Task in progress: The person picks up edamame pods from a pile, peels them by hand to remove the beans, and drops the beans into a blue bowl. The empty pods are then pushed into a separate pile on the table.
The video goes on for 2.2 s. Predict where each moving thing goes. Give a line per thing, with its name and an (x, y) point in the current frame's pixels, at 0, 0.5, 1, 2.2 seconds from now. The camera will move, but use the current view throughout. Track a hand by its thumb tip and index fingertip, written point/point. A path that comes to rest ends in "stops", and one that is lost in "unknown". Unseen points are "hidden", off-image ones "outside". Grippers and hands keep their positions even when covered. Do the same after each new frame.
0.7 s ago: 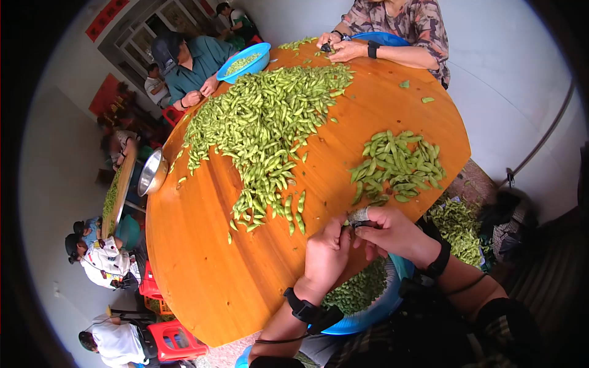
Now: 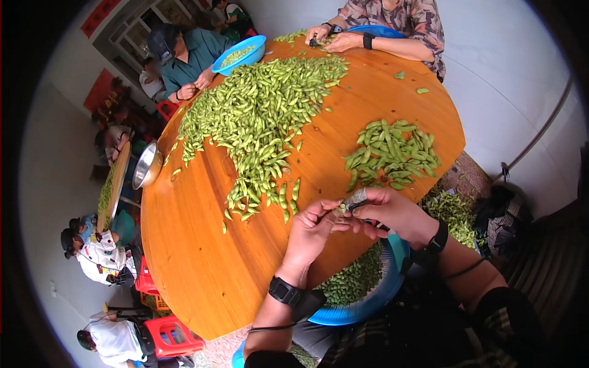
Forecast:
green edamame pod: (294, 209) (294, 209) (294, 209) (330, 205)
left hand: (337, 213)/(343, 205) (336, 216)/(335, 209) (309, 246)/(311, 240) (329, 214)/(330, 198)
right hand: (356, 211)/(350, 213) (350, 223)/(343, 220) (390, 185)/(384, 174) (345, 215)/(343, 222)

